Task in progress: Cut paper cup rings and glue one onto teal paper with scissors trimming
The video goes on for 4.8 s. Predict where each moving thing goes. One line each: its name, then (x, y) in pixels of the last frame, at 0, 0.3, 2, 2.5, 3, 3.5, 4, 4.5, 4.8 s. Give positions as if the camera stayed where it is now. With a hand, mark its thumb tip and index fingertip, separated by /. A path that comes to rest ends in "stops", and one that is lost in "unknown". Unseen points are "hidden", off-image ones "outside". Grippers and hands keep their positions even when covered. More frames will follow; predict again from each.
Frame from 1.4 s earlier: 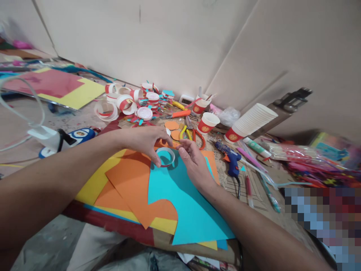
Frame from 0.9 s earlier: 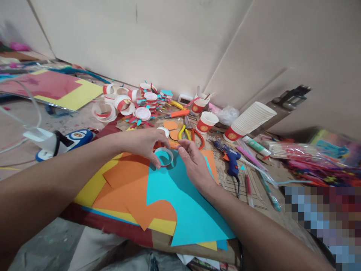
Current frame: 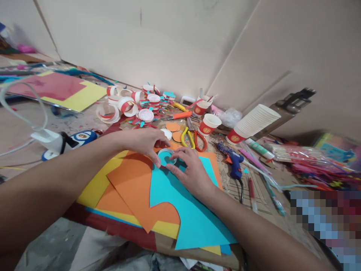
right hand: (166, 165)/(169, 161) (169, 162)/(174, 162) (165, 164)/(172, 163) (165, 165)/(172, 163) (164, 166)/(174, 149) (165, 164)/(171, 152) stops

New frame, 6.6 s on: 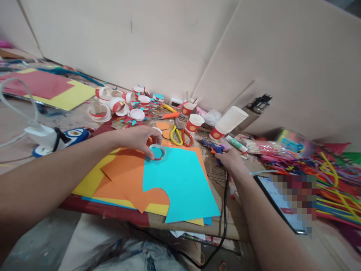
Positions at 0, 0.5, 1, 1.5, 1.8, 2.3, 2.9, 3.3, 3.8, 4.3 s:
blue hot glue gun: (217, 149) (228, 140) (228, 138) (189, 148) (180, 148) (173, 148) (172, 149) (171, 149) (170, 149) (174, 149)
right hand: (214, 155)/(217, 154) (221, 149)/(223, 149) (216, 147)/(220, 143) (188, 160)/(188, 151) (180, 159)/(180, 148) (176, 158)/(175, 149) (176, 158)/(175, 150) (174, 159)/(174, 151) (174, 159)/(174, 150) (178, 160)/(177, 154)

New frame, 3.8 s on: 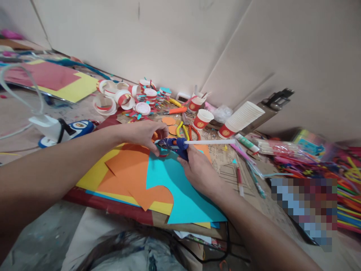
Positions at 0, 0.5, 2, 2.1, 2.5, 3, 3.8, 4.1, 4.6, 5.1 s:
right hand: (180, 157)/(180, 147) (184, 158)/(184, 152) (187, 159)/(182, 153) (187, 159)/(182, 154) (184, 158)/(179, 149) (183, 156)/(184, 150) (182, 156)/(182, 150) (180, 155)/(182, 148) (176, 156)/(177, 145) (177, 155)/(177, 144)

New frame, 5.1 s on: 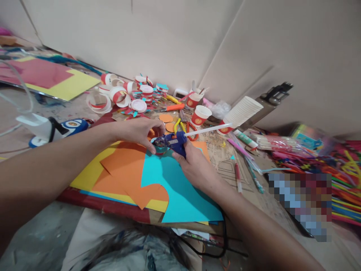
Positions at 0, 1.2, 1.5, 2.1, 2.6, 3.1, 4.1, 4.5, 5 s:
blue hot glue gun: (175, 142) (177, 141) (178, 143) (180, 143) (178, 142) (173, 143) (208, 136) stops
right hand: (174, 152)/(175, 141) (177, 150)/(178, 141) (180, 152)/(181, 144) (181, 154)/(181, 146) (179, 152)/(181, 143) (173, 154)/(174, 145) (202, 141)/(206, 141) (200, 142)/(204, 144) (200, 142)/(204, 143)

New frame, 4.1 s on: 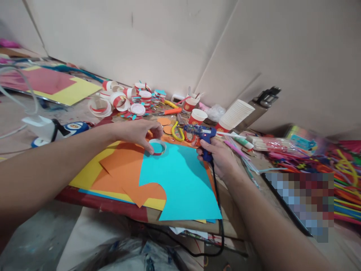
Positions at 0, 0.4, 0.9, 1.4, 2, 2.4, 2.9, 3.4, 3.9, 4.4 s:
blue hot glue gun: (203, 135) (202, 137) (202, 137) (201, 138) (197, 139) (177, 143) (172, 143) (173, 142) (169, 144) (176, 144)
right hand: (198, 140)/(202, 141) (196, 142)/(200, 144) (196, 142)/(200, 144) (195, 142)/(198, 145) (191, 145)/(191, 146) (176, 153)/(177, 141) (172, 153)/(171, 141) (173, 152)/(174, 141) (170, 155)/(169, 141) (177, 155)/(176, 143)

